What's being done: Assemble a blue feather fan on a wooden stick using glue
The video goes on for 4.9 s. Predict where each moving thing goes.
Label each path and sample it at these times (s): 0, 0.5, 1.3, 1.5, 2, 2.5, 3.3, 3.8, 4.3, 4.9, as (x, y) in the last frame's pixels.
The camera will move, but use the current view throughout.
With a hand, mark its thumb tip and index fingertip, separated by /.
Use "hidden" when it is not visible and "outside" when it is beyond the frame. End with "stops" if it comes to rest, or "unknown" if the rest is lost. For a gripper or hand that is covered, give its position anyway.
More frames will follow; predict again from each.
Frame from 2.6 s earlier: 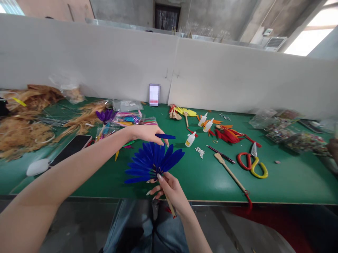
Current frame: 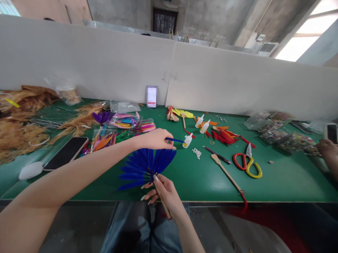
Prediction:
single blue feather: (175, 140) (176, 146) (175, 142) (174, 144) (173, 144) (166, 143) (153, 118) (153, 150) (154, 152) (151, 156)
left hand: (177, 149)/(170, 149) (177, 157)/(169, 153) (178, 155)/(169, 151) (175, 155)/(167, 152) (173, 154)/(166, 151) (170, 150)/(159, 149) (160, 116)/(166, 127) (160, 159)/(158, 149) (160, 164)/(158, 153) (158, 145)/(158, 142)
right hand: (154, 177)/(150, 182) (154, 177)/(149, 184) (153, 177)/(149, 184) (151, 176)/(149, 183) (151, 175)/(148, 181) (151, 175)/(148, 182) (151, 178)/(154, 183) (148, 183)/(149, 182) (149, 177)/(151, 182) (148, 178)/(151, 183)

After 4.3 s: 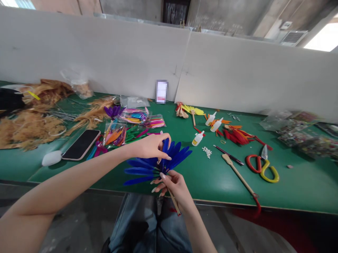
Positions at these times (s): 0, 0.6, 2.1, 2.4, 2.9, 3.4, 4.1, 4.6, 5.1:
left hand: (172, 161)/(169, 149) (170, 141)/(169, 138) (170, 138)/(162, 136) (170, 141)/(162, 139) (170, 144)/(162, 142) (170, 146)/(163, 143) (171, 141)/(166, 143) stops

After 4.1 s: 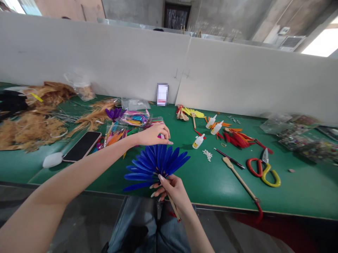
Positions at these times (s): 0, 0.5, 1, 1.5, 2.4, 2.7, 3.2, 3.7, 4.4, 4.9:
blue feather fan on a wooden stick: (160, 170) (159, 171) (159, 171) (158, 172) (158, 171) (159, 172) (160, 171) (161, 171) (167, 157) (169, 160)
single blue feather: (164, 153) (164, 154) (163, 154) (162, 156) (160, 153) (162, 154) (163, 155) (165, 149) (159, 145) (152, 152)
left hand: (172, 144)/(167, 145) (172, 145)/(166, 146) (171, 143)/(167, 146) (172, 148)/(168, 149) (174, 135)/(168, 141) (165, 133)/(166, 135) (169, 145)/(165, 147) (172, 136)/(168, 141) (163, 129)/(159, 135) (157, 135)/(152, 141)
right hand: (160, 176)/(158, 180) (159, 176)/(158, 180) (159, 177)/(158, 181) (158, 176)/(158, 181) (158, 177)/(157, 182) (159, 177)/(158, 182) (160, 175)/(158, 179) (160, 176)/(159, 180) (158, 167)/(170, 160) (173, 179)/(183, 167)

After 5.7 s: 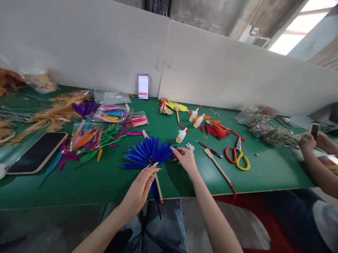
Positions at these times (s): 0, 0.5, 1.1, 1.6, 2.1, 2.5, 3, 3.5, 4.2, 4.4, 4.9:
single blue feather: (155, 192) (155, 190) (154, 191) (128, 196) (137, 189) (132, 189) (128, 187) (129, 187) (138, 140) (151, 143) (149, 146)
white glue bottle with a yellow label: (181, 136) (181, 136) (181, 136) (181, 136) (181, 136) (181, 136) (182, 136) (181, 134) (172, 150) (167, 146) (158, 146)
left hand: (152, 177)/(160, 170) (152, 176)/(158, 169) (149, 176)/(156, 170) (126, 173)/(126, 184) (141, 182)/(137, 191) (134, 174)/(132, 185) (131, 173)/(129, 185) (131, 174)/(131, 185) (143, 144)/(148, 137) (161, 154)/(164, 141) (159, 156)/(154, 149)
right hand: (172, 147)/(173, 151) (174, 149)/(173, 154) (173, 145)/(173, 150) (158, 175)/(158, 181) (136, 198)/(139, 209) (144, 195)/(145, 199) (177, 138)/(184, 131) (177, 140)/(179, 133) (164, 148)/(171, 152) (158, 142)/(173, 150) (151, 148)/(158, 148)

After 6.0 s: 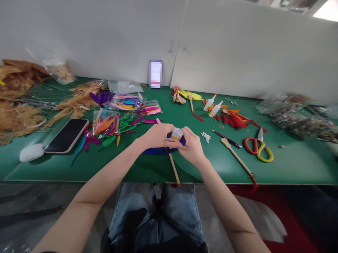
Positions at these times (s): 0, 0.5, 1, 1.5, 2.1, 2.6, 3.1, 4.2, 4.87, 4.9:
left hand: (182, 147)/(170, 138) (184, 143)/(170, 139) (184, 139)/(171, 138) (183, 135)/(171, 137) (181, 134)/(169, 136) (181, 133)/(169, 136) (178, 129)/(168, 133) (182, 143)/(175, 139) (184, 140)/(176, 139) (184, 140)/(176, 139)
right hand: (179, 141)/(181, 141) (177, 139)/(179, 141) (178, 136)/(182, 141) (177, 134)/(181, 140) (176, 133)/(180, 140) (175, 132)/(181, 139) (171, 132)/(178, 137) (177, 141)/(178, 139) stops

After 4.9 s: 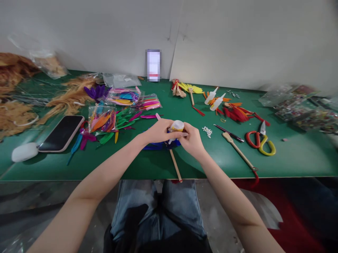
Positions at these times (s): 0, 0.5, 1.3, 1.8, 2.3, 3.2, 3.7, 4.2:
left hand: (185, 136)/(177, 135) (186, 135)/(179, 133) (166, 109)/(168, 116) (162, 106)/(168, 119) stops
right hand: (180, 135)/(179, 134) (181, 134)/(180, 133) (172, 130)/(178, 133) (167, 134)/(179, 138) (165, 136)/(174, 139) stops

